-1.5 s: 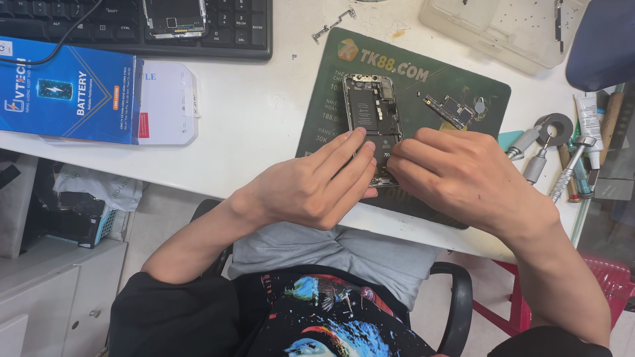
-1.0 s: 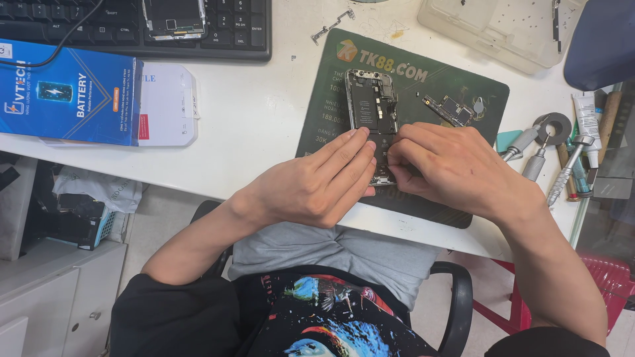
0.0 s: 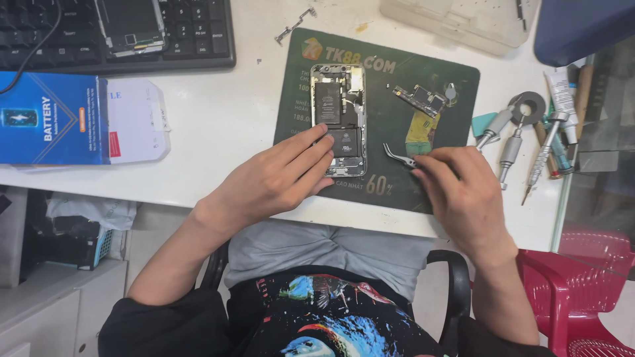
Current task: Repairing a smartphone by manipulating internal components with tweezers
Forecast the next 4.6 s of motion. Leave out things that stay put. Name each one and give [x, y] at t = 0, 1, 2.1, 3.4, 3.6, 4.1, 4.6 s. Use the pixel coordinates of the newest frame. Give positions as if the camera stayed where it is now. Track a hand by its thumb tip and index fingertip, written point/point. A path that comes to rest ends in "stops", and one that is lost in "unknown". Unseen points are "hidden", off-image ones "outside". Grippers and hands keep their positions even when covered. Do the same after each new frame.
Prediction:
curved metal tweezers: [417, 164] [422, 156] [407, 167] [399, 184] [403, 180] stops
left hand: [335, 175]/[327, 154] [324, 159]/[352, 158] [322, 164]/[344, 162] [330, 164]/[344, 162] [330, 161]/[343, 161] [336, 170]/[342, 151] [337, 170]/[342, 152]
right hand: [416, 166]/[420, 156] [399, 166]/[393, 155] [381, 170]/[382, 161] [380, 175]/[374, 168] [384, 172]/[374, 168] [386, 171]/[376, 169] [387, 175]/[381, 169]

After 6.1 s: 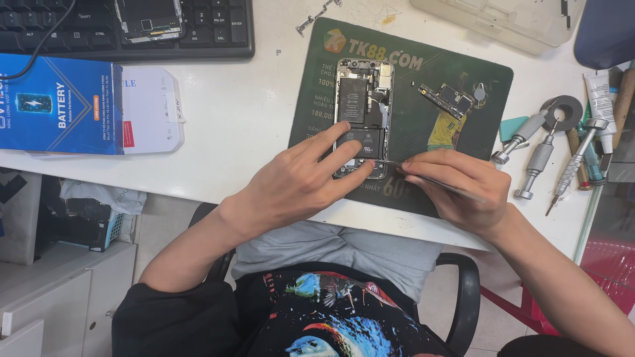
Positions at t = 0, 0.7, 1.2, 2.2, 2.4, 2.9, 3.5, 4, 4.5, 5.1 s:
curved metal tweezers: [432, 180] [427, 189] [417, 198] [434, 185] [433, 183] [428, 188] [431, 188] [428, 186] [432, 171] [434, 136]
left hand: [349, 159]/[367, 164] [348, 160]/[364, 163] [349, 161]/[364, 163] [349, 160]/[363, 164] [348, 159]/[363, 163] [348, 161]/[364, 164] [348, 159]/[364, 164] [357, 172]/[366, 148] [354, 162]/[365, 155] [352, 165]/[363, 155]
right hand: [411, 176]/[406, 170] [415, 175]/[399, 169] [411, 187]/[394, 175] [411, 179]/[402, 173] [412, 174]/[404, 169] [414, 174]/[398, 171] [412, 178]/[406, 172] [416, 176]/[399, 170] [402, 171]/[396, 167] [405, 145]/[400, 155]

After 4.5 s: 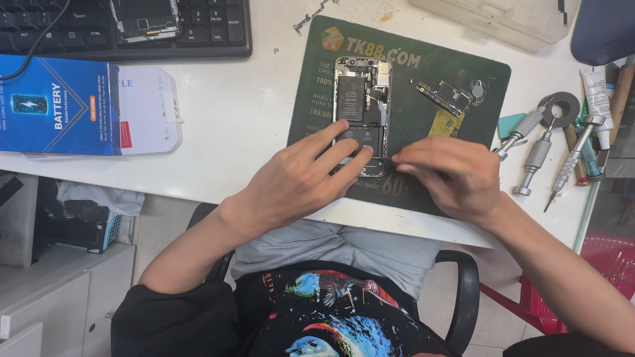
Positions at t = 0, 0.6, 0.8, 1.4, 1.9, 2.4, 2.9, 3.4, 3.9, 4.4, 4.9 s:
curved metal tweezers: [432, 169] [433, 133] [433, 133] [434, 135] [433, 159] [433, 174] [435, 182] [428, 184] [418, 190] [417, 191] [432, 160]
right hand: [402, 169]/[396, 164] [405, 142]/[399, 153] [405, 144]/[399, 154] [405, 144]/[399, 153] [406, 163]/[401, 157] [410, 176]/[405, 163] [409, 181]/[406, 168] [412, 177]/[399, 168] [407, 181]/[392, 171] [403, 181]/[391, 170] [403, 164]/[396, 162]

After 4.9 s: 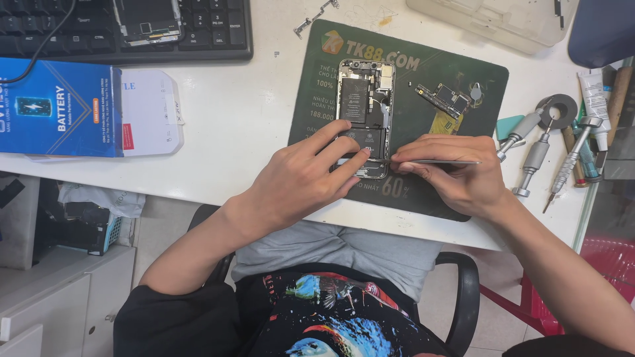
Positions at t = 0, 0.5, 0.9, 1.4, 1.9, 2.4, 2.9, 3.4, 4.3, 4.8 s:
curved metal tweezers: [432, 162] [432, 162] [431, 167] [436, 159] [472, 140] [458, 145] [449, 170] [440, 177] [446, 171] [437, 173]
left hand: [353, 169]/[360, 153] [351, 156]/[369, 157] [375, 167]/[371, 161] [358, 141]/[365, 158] [372, 145]/[368, 165] [357, 149]/[367, 158] [370, 154]/[364, 160] [368, 151]/[367, 161] [375, 153]/[366, 160] [374, 156]/[366, 163]
right hand: [402, 166]/[396, 163] [403, 169]/[397, 163] [404, 170]/[399, 166] [409, 165]/[404, 159] [448, 143]/[440, 156] [434, 148]/[444, 166] [420, 175]/[423, 164] [416, 178]/[420, 170] [422, 168]/[423, 164] [411, 175]/[414, 165]

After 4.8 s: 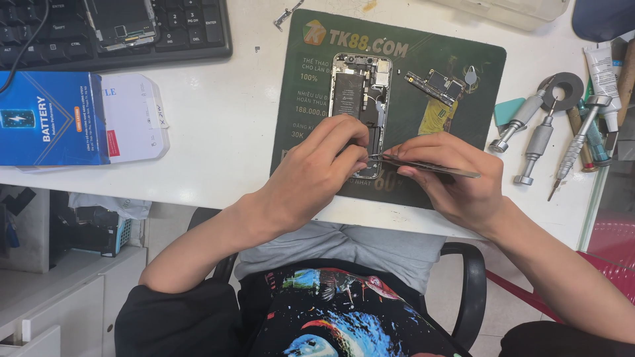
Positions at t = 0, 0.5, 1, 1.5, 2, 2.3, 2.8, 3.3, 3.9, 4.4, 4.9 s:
curved metal tweezers: [429, 167] [423, 182] [423, 164] [434, 153] [451, 135] [449, 141] [457, 136] [420, 140] stops
left hand: [363, 151]/[354, 159] [362, 149]/[352, 158] [372, 158]/[361, 157] [353, 147]/[357, 166] [354, 145]/[359, 160] [359, 159]/[354, 163] [364, 159]/[356, 163] [365, 154]/[356, 157] [360, 183]/[361, 149] [365, 185]/[360, 152] [368, 179]/[360, 165]
right hand: [402, 169]/[405, 159] [394, 180]/[393, 170] [399, 169]/[397, 167] [403, 158]/[402, 158] [425, 144]/[421, 142] [418, 149]/[418, 146] [430, 146]/[423, 133] [364, 168]/[374, 152] [364, 167]/[370, 162] [372, 173]/[373, 170] [379, 168]/[379, 168]

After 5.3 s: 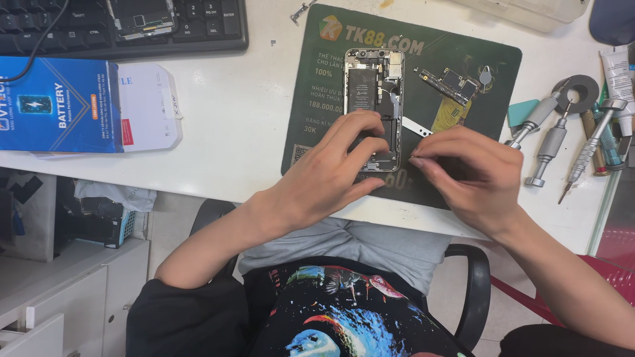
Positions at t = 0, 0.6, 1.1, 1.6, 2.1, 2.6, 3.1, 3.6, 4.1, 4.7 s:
opened smartphone with exposed battery: [373, 110] [367, 142] [365, 182] [371, 169] stops
curved metal tweezers: [437, 141] [437, 141] [440, 143] [495, 140] [529, 171] [539, 164] [512, 170] [508, 178] [494, 193] [482, 183]
tiny dark phone component: [410, 159] [424, 165] [427, 196] [427, 196] [427, 196] [427, 196] hidden hidden hidden hidden
left hand: [382, 183]/[379, 151] [362, 234]/[352, 166] [343, 247]/[347, 196] [344, 222]/[348, 176] [347, 219]/[349, 173] [354, 215]/[348, 171] [352, 214]/[349, 171] [339, 217]/[349, 172] stops
right hand: [415, 157]/[419, 156] [441, 166]/[426, 164] [445, 158]/[449, 146] [475, 145]/[477, 130] [534, 173]/[546, 159] [534, 162]/[540, 148] [490, 176]/[489, 159] [483, 181]/[485, 169] [473, 195]/[467, 184] [461, 184]/[463, 171]

